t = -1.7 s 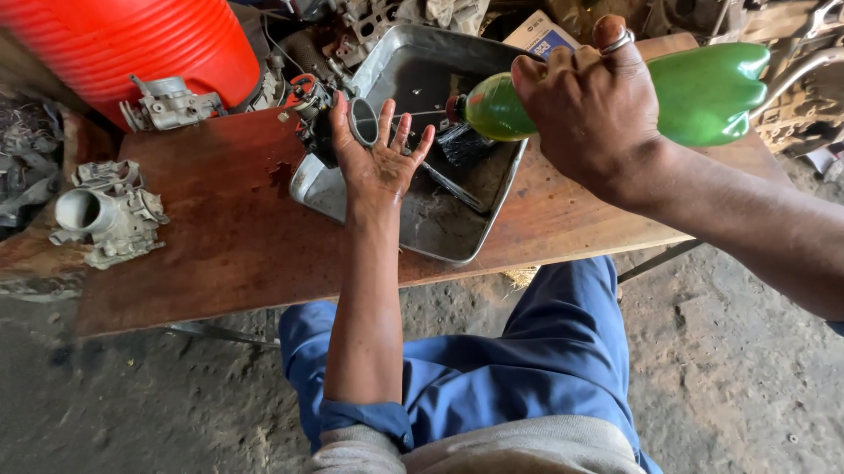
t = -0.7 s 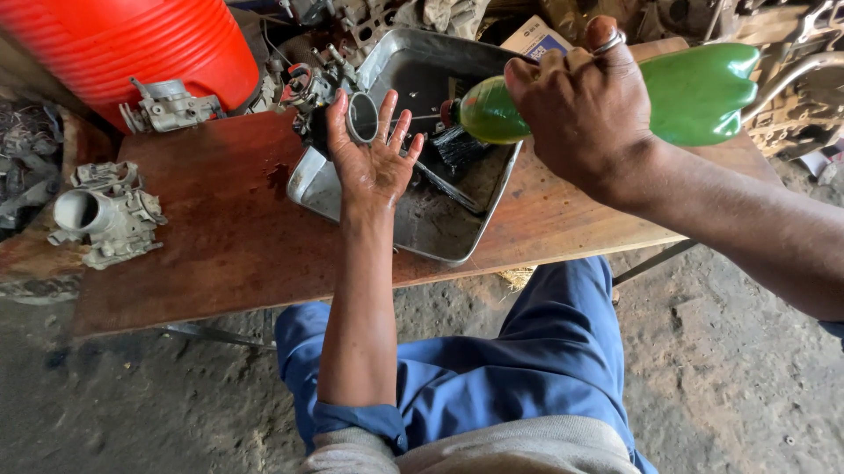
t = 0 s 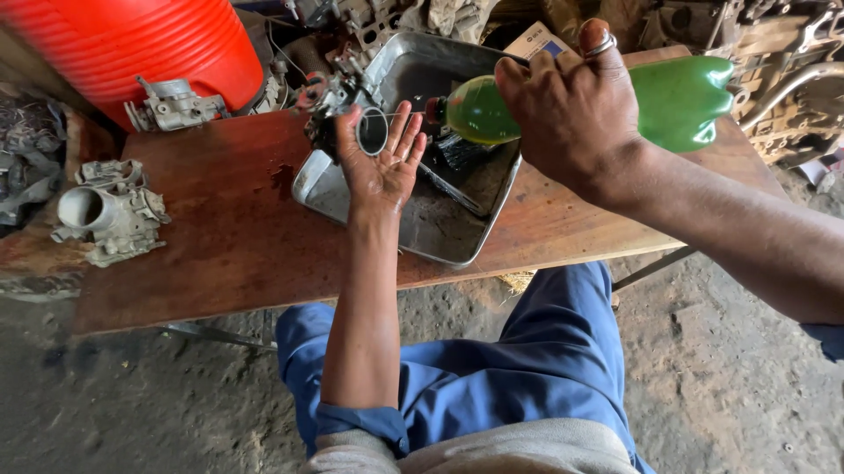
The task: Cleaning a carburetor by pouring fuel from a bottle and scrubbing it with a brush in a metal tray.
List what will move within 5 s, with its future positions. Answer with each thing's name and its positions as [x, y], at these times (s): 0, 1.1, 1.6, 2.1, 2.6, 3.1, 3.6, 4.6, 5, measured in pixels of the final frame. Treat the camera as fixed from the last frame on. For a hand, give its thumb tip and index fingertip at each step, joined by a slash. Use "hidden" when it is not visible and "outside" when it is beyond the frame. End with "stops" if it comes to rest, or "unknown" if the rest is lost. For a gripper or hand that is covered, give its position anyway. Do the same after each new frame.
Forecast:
green plastic bottle with red cap: [593, 105] [589, 63] [602, 48] [577, 63] [581, 72] [595, 65] [586, 63] [565, 49] [562, 37]
metal carburetor with square flange: [347, 118] [390, 123] [383, 135] [388, 131] [382, 128] [379, 134] [389, 137] stops
left hand: [358, 110]/[388, 110] [385, 160]/[375, 115] [371, 179]/[368, 124] [379, 171]/[382, 148] [365, 166]/[365, 119] [351, 160]/[360, 121] [364, 163]/[370, 105] [390, 184]/[386, 150] [397, 176]/[388, 141]
right hand: [545, 94]/[531, 91] [532, 48]/[526, 47] [537, 39]/[531, 24] [520, 58]/[509, 46] [520, 78]/[511, 59] [551, 73]/[543, 54] [531, 60]/[524, 51] [501, 48]/[495, 53] [501, 51]/[482, 34]

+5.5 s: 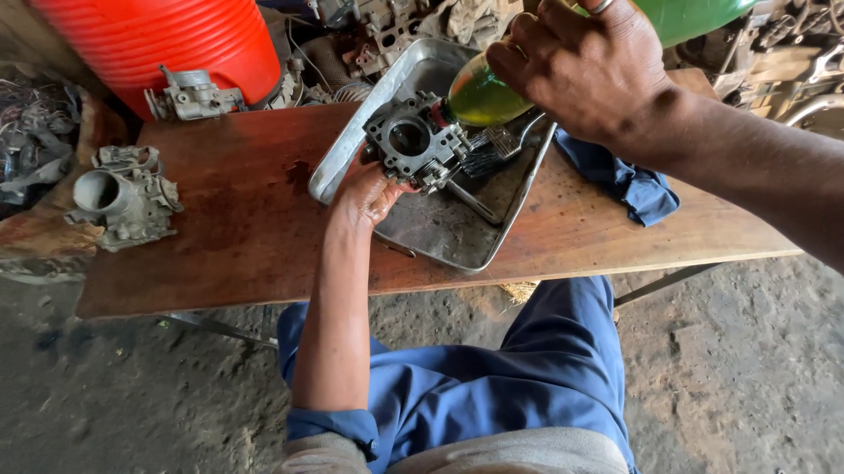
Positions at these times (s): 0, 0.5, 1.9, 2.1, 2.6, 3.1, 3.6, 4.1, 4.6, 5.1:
green plastic bottle with red cap: [593, 39] [597, 40] [591, 62] [545, 91] [626, 88] [617, 92] stops
metal carburetor with square flange: [414, 141] [414, 138] [405, 135] [404, 130] [412, 126] [412, 132] [412, 121] [410, 127] [400, 123] [398, 121]
left hand: [414, 178]/[406, 142] [410, 177]/[404, 139] [406, 180]/[402, 139] [399, 178]/[395, 137] [408, 167]/[412, 134] [409, 158]/[418, 133] [378, 139]/[385, 133] [388, 95]/[390, 108] [385, 85]/[382, 99] [386, 78]/[378, 98]
right hand: [528, 40]/[512, 38] [525, 39]/[516, 42] [520, 96]/[536, 31] [520, 132]/[561, 69] [585, 103]/[653, 46] [474, 106]/[486, 111] [454, 101]/[454, 110] [443, 110]/[445, 116] [439, 119]/[446, 127] [439, 124]/[444, 131]

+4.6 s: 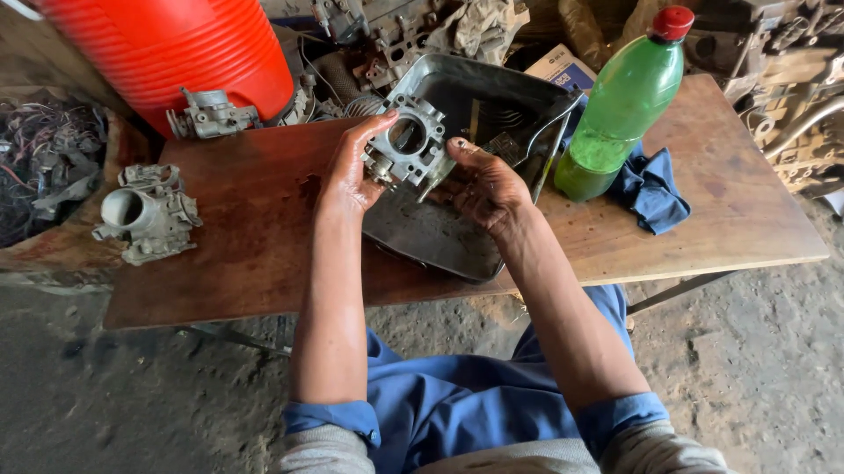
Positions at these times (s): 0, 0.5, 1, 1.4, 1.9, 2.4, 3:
metal carburetor with square flange: [407, 144] [406, 141] [403, 136] [412, 124] [412, 114] [415, 114] [441, 133]
left hand: [392, 109]/[390, 120] [394, 103]/[387, 119] [379, 90]/[378, 107] [409, 124]/[388, 110] [415, 109]/[389, 98] [413, 105]/[385, 84] [449, 138]/[445, 96]
right hand: [446, 139]/[453, 145] [446, 143]/[451, 149] [443, 140]/[442, 142] [450, 132]/[454, 139] [452, 130]/[456, 137] [448, 138]/[450, 146] [448, 145]/[434, 134]

